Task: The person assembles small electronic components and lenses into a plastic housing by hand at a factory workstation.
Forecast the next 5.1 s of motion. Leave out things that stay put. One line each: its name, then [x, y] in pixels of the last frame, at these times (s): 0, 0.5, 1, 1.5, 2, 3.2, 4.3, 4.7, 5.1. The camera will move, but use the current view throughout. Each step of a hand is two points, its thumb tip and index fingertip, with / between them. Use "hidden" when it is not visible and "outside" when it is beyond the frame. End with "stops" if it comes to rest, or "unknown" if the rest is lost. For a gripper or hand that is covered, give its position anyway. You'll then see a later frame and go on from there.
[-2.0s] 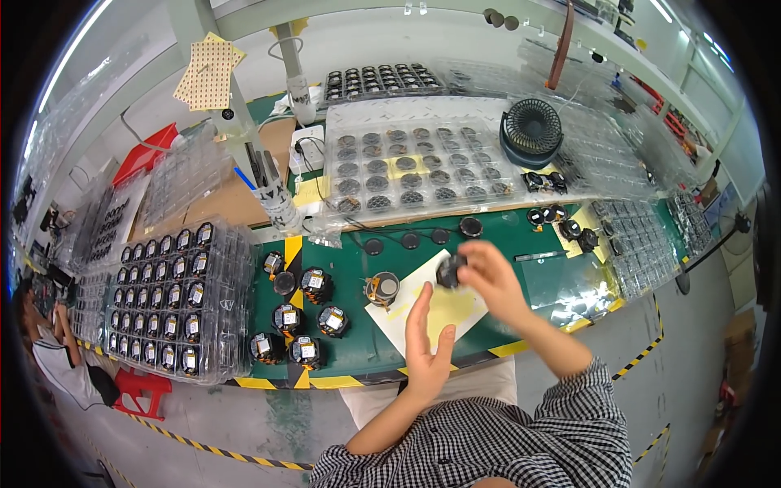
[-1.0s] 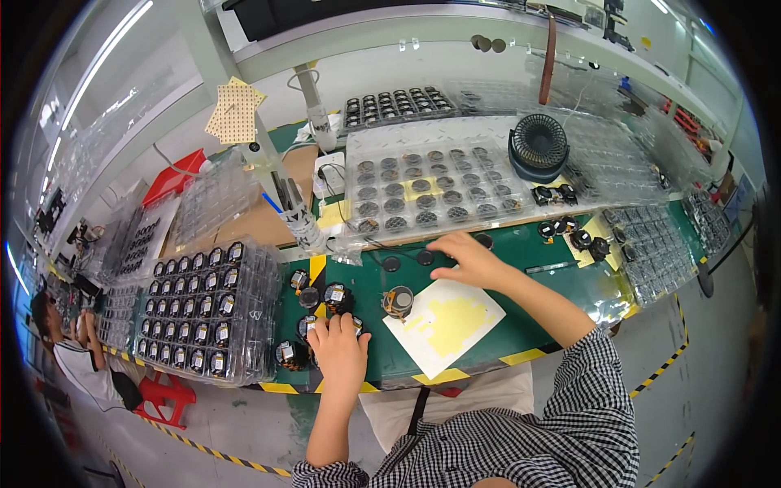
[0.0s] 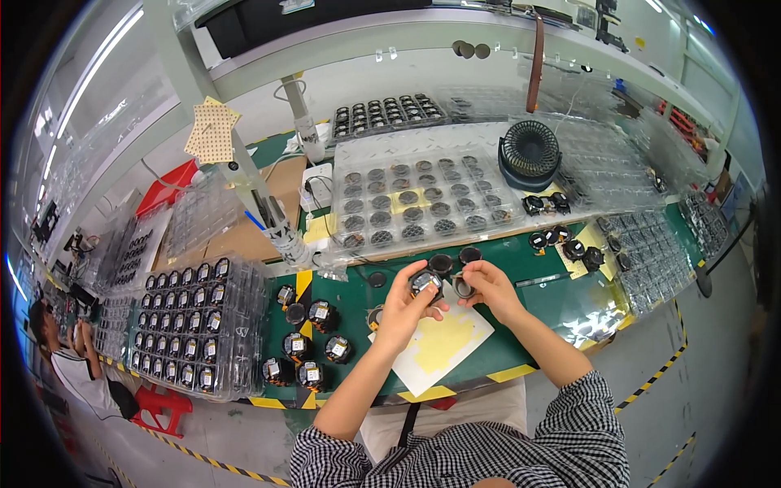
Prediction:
round black watch housing: [425, 285] [440, 299] [445, 303] [449, 301] [447, 304] [444, 302] [448, 304] [442, 309] [433, 338]
round display lens with flex cable: [464, 287] [457, 310] [458, 315] [458, 315] [458, 316] hidden hidden hidden hidden
left hand: [434, 291]/[422, 263] [439, 308]/[434, 289] [445, 317]/[439, 295] [445, 315]/[444, 294] [446, 317]/[442, 294] [432, 302]/[441, 290] [446, 316]/[445, 294] [441, 318]/[438, 302] [429, 341]/[427, 326]
right hand: [468, 273]/[463, 270] [459, 306]/[460, 299] [456, 310]/[462, 304] [455, 310]/[455, 298] [454, 309]/[454, 297] [459, 312]/[452, 301] [457, 317]/[446, 303] [451, 328]/[451, 300] [445, 349]/[444, 329]

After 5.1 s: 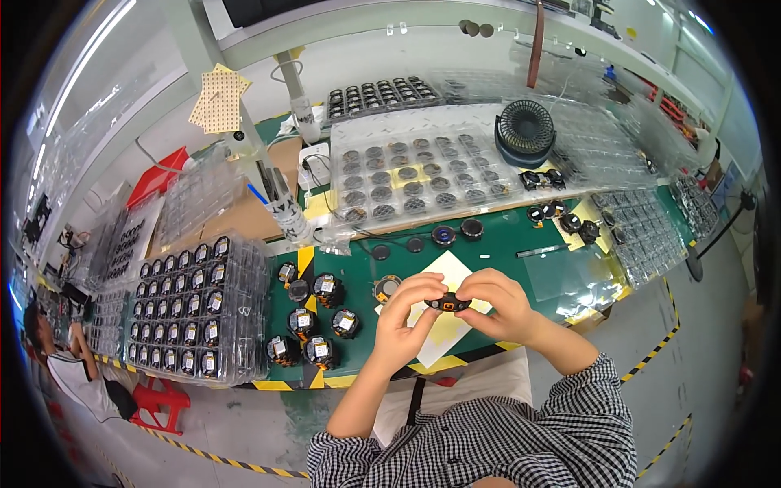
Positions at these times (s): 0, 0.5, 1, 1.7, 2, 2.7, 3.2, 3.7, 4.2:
round black watch housing: [448, 303] [431, 338] [416, 338] [422, 332] [421, 316] [419, 244] stops
round black watch housing: [345, 322] [345, 322] [345, 322] [345, 322] [345, 322] [345, 322] [345, 321] [369, 300] [363, 256]
left hand: [442, 308]/[440, 291] [421, 339]/[416, 293] [401, 327]/[422, 289] [407, 321]/[426, 290] [415, 316]/[409, 290] [390, 331]/[364, 304] [363, 336]/[341, 317] [381, 311]/[357, 277] [369, 256]/[351, 234]
right hand: [457, 315]/[458, 293] [443, 355]/[411, 327] [412, 358]/[408, 315] [417, 350]/[418, 306] [424, 339]/[415, 300] [421, 266]/[415, 235] [417, 258]/[415, 234] [390, 290]/[390, 278] [389, 287]/[391, 273]

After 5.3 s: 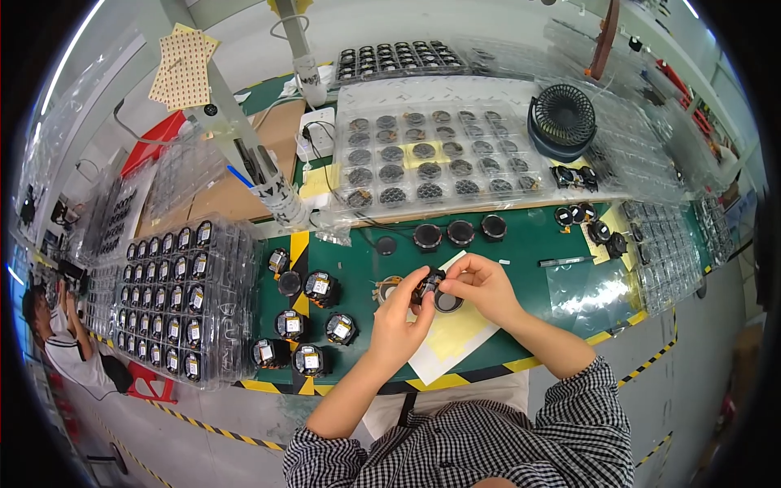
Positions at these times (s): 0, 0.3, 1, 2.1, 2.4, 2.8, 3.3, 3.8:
round black watch housing: [427, 288] [433, 287] [437, 284] [426, 286] [434, 287] [444, 300] [424, 301] [419, 236]
left hand: [431, 295]/[425, 269] [434, 299]/[430, 272] [433, 298]/[433, 274] [412, 281]/[417, 265] [439, 301]/[433, 272] [440, 310]/[439, 289] [436, 307]/[414, 264] [393, 278]/[362, 247]
right hand: [445, 285]/[450, 279] [445, 286]/[452, 281] [445, 285]/[451, 281] [451, 294]/[441, 285] [449, 297]/[446, 278] [450, 309]/[452, 286] [446, 315]/[428, 294] [418, 254]/[415, 227]

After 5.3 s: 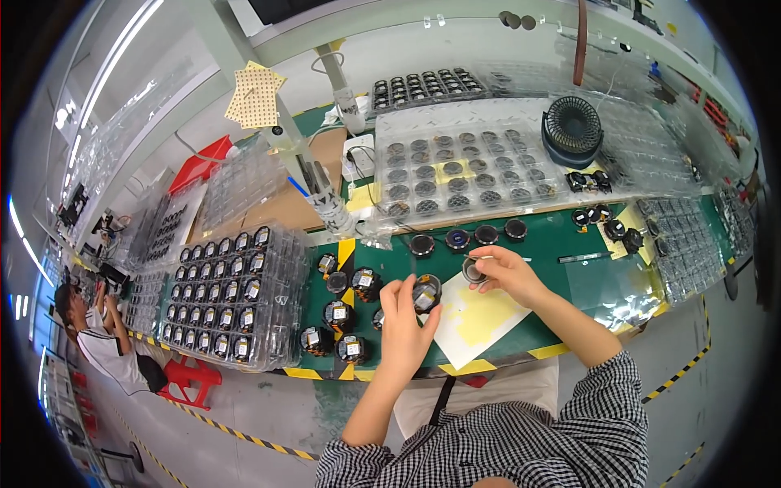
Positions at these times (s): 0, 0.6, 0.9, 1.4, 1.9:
round black watch housing: [425, 294] [471, 273] [474, 277] [482, 277] [484, 279]
round display lens with flex cable: [473, 271] [493, 281] [490, 287] stops
left hand: [434, 309]/[410, 277] [472, 281]/[463, 253] [475, 289]/[468, 264] [478, 293]/[477, 269] [477, 293]/[478, 268]
right hand: [478, 265]/[470, 257] [493, 273]/[495, 266] [488, 281]/[495, 275] [487, 284]/[492, 273] [486, 288]/[487, 276]

